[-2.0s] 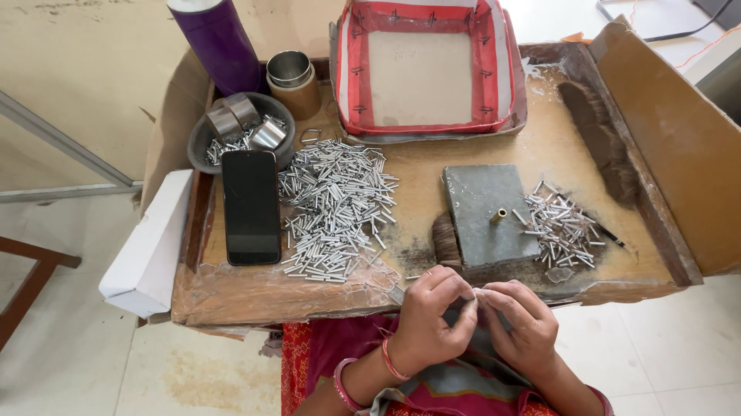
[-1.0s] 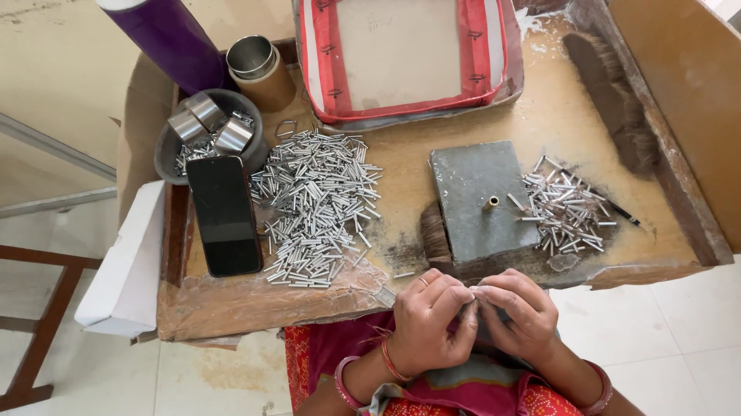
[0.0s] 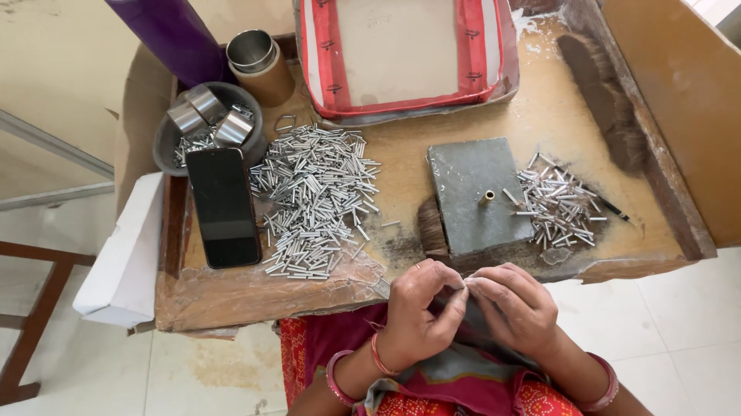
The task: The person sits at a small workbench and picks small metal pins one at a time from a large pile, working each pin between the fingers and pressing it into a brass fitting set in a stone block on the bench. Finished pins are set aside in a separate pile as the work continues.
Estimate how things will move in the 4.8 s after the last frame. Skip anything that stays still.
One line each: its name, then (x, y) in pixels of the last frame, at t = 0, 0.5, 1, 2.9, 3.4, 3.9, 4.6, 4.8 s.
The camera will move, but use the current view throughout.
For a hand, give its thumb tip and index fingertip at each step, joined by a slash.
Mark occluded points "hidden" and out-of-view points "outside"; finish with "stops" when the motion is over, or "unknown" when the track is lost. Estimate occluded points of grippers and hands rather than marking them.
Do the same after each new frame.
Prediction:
small tuft of brown bristles: (467, 283) (429, 249) (434, 244) (396, 217) (407, 222) (427, 239) (517, 286) (519, 265)
left hand: (461, 290)/(455, 288) (413, 258)/(414, 250) (431, 263)/(430, 241) (386, 218)/(381, 224) (395, 222)/(391, 227) (413, 239)/(410, 243) (503, 279)/(505, 263) (495, 210)/(488, 185)
right hand: (475, 286)/(477, 279) (449, 259)/(442, 241) (444, 258)/(440, 244) unknown

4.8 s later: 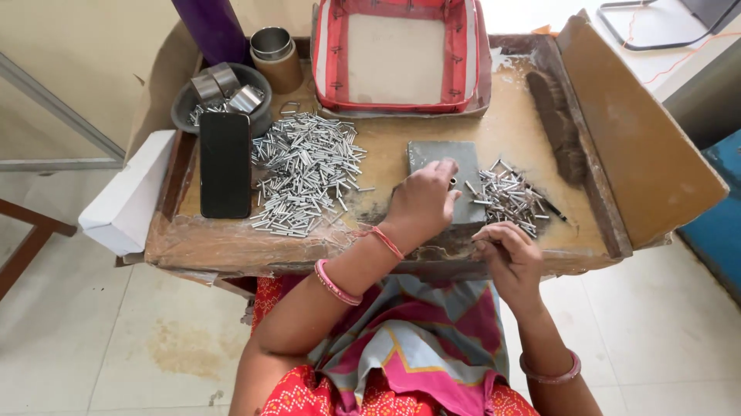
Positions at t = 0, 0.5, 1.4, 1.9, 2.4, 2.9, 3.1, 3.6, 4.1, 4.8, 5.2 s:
small brass tube fitting: (452, 184) (447, 202) (443, 201) (443, 201) (445, 201) (445, 202) (443, 202) (443, 200) (446, 203) stops
small tuft of brown bristles: (472, 240) (456, 199) hidden hidden hidden hidden hidden hidden hidden hidden hidden
left hand: (455, 193)/(450, 171) (450, 209)/(440, 201) (445, 208)/(439, 201) (444, 209)/(438, 202) (446, 210)/(438, 201) (444, 209)/(440, 200) (443, 208)/(438, 199) (441, 207)/(439, 197) (443, 213)/(439, 203) stops
right hand: (480, 242)/(478, 236) (468, 198)/(464, 196) (456, 215)/(453, 190) (454, 215)/(448, 189) (455, 212)/(457, 184) (450, 217)/(454, 184) (448, 216)/(449, 184) (448, 215)/(449, 185) (449, 216)/(455, 181) (453, 210)/(452, 186) (453, 202)/(455, 197)

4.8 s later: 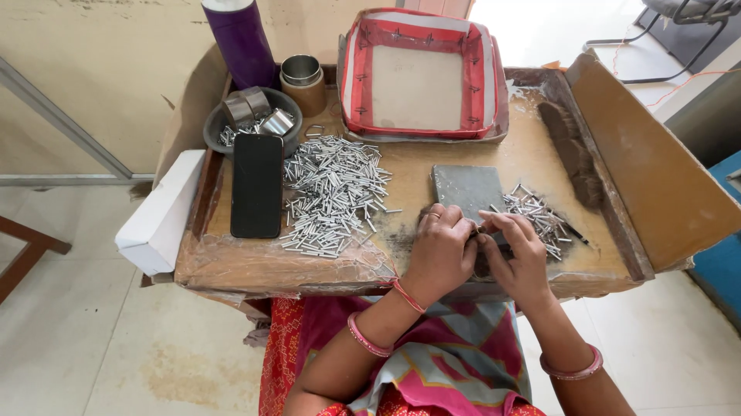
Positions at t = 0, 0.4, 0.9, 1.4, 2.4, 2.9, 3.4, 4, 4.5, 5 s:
small tuft of brown bristles: hidden hidden (484, 229) (483, 231) (498, 244) (508, 270) (499, 271) (494, 279) (496, 278) (500, 276)
left hand: (474, 242)/(469, 232) (476, 243)/(472, 233) (479, 241)/(475, 232) (479, 243)/(475, 232) (484, 240)/(480, 211) (512, 282)/(508, 264) (498, 275)/(495, 273) (491, 281)/(484, 281) (492, 278)/(486, 279) (497, 276)/(492, 274)
right hand: (485, 236)/(485, 212) (484, 229)/(487, 224) (490, 230)/(492, 228) (489, 235)/(491, 230) (512, 240)/(511, 240) (517, 277)/(515, 271) (505, 279)/(504, 271) (502, 289)/(504, 277) (503, 287)/(504, 273) (506, 283)/(508, 274)

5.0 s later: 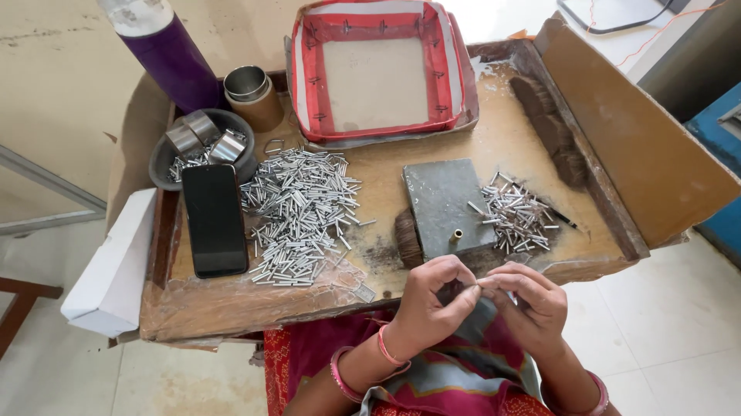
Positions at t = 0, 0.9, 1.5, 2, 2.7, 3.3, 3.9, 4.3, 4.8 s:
small tuft of brown bristles: (479, 285) (495, 272) (495, 268) (464, 281) (462, 277) (461, 280) (459, 286) (469, 287) (468, 297)
small silver metal pin: hidden hidden (420, 249) (456, 275) (451, 285) (456, 287) (455, 291) (463, 290) (462, 301)
left hand: (475, 288)/(469, 287) (350, 258)/(359, 249) (411, 264)/(420, 252) (449, 277)/(455, 272) (458, 285)/(454, 281) (456, 285)/(455, 286) (454, 287)/(454, 288) (463, 295)/(466, 283) (458, 304)/(463, 297)
right hand: (488, 290)/(489, 281) (499, 273)/(501, 268) (500, 270)/(504, 263) (474, 286)/(471, 280) (475, 283)/(468, 279) (467, 281)/(461, 277) (467, 287)/(463, 283) (482, 286)/(474, 285) (481, 294)/(474, 293)

